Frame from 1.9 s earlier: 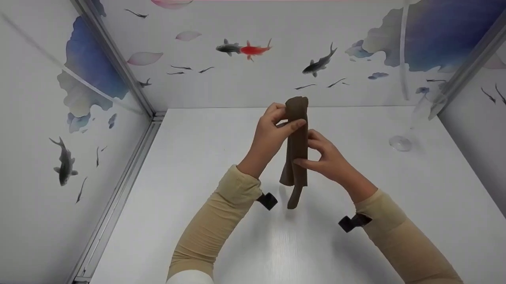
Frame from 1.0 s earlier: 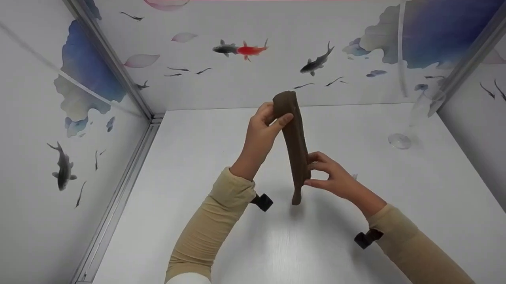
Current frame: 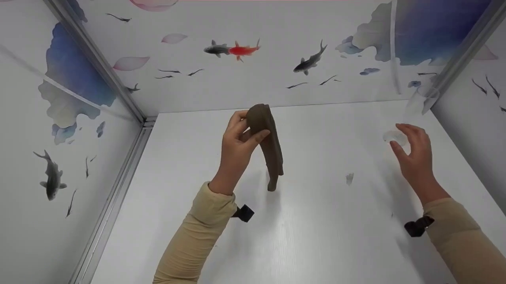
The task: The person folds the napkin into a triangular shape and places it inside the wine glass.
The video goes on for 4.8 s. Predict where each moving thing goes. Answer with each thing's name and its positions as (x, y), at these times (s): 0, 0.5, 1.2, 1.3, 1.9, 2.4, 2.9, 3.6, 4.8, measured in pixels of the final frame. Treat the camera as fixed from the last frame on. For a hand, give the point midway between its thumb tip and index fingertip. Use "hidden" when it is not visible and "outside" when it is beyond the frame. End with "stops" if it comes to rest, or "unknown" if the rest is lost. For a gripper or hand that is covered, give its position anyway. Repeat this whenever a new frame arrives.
brown cloth napkin: (270, 142) (247, 144) (215, 147) (215, 148) (216, 149) (231, 144) (242, 139) (242, 140) (244, 145)
clear stemmed wine glass: (414, 110) (414, 110) (414, 110) (414, 110) (402, 120) (394, 122) (372, 131) (333, 144) (294, 159)
left hand: (271, 127) (248, 131) (212, 134) (211, 135) (214, 136) (229, 129) (243, 124) (244, 126) (246, 130)
right hand: (395, 135) (420, 116) (423, 103) (423, 103) (414, 106) (404, 109) (383, 117) (340, 128) (296, 143)

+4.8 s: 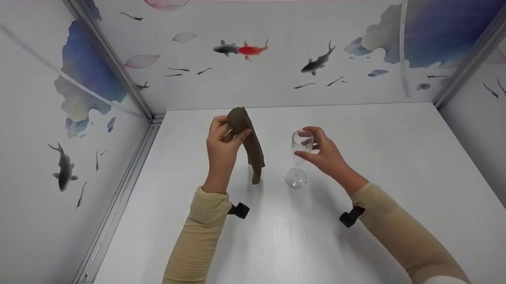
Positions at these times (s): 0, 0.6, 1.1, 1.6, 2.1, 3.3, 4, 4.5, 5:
brown cloth napkin: (251, 142) (255, 138) (265, 137) (273, 143) (281, 142) (298, 105) (307, 86) (312, 76) (319, 72)
left hand: (252, 127) (258, 125) (272, 132) (285, 144) (291, 162) (295, 170) (305, 157) (308, 141) (304, 126)
right hand: (302, 142) (303, 138) (290, 151) (285, 154) (290, 143) (304, 129) (306, 123) (312, 115) (314, 111)

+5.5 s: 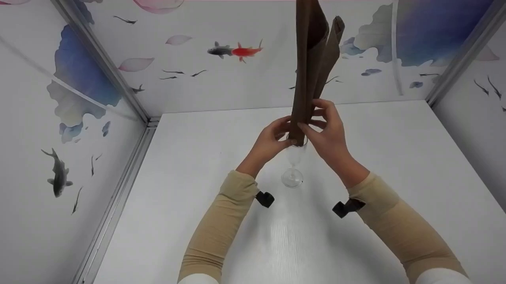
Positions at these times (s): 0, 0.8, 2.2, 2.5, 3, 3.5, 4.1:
brown cloth napkin: (310, 75) (306, 84) (300, 92) (302, 94) (304, 93) (304, 101) (307, 99)
left hand: (299, 129) (297, 128) (295, 130) (298, 132) (306, 137) stops

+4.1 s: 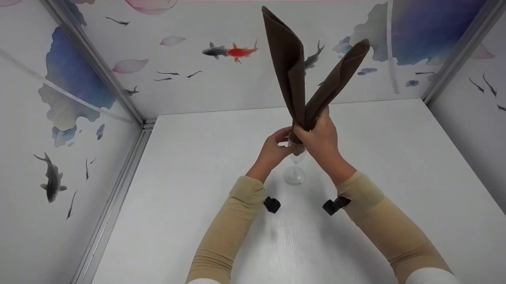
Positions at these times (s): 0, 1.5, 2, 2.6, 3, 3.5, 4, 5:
brown cloth napkin: (304, 99) (297, 116) (297, 114) (300, 112) (298, 115) (298, 119) (298, 121) (297, 124)
right hand: (306, 116) (304, 133) (301, 128) (305, 130) (305, 132) (305, 133) (305, 136) (303, 138)

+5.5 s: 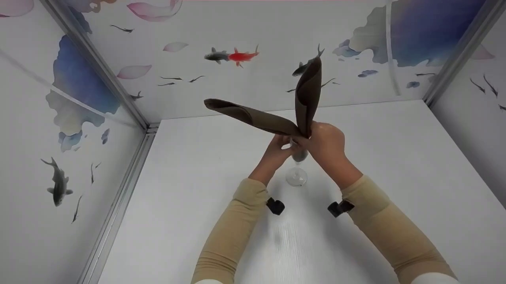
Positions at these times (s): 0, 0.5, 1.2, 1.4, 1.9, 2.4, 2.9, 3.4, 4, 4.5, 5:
brown cloth napkin: (300, 127) (302, 127) (302, 132) (302, 133) (302, 134) (303, 134) (302, 133) (302, 134) (301, 138) (301, 138) hidden
left hand: (302, 136) (300, 134) (300, 136) (300, 136) (295, 140) (301, 141) (300, 135) (297, 137) (293, 140) (285, 144) unknown
right hand: (304, 138) (306, 135) (317, 134) (320, 136) (323, 140) (317, 144) (314, 140) (318, 139) (322, 143) (326, 147) unknown

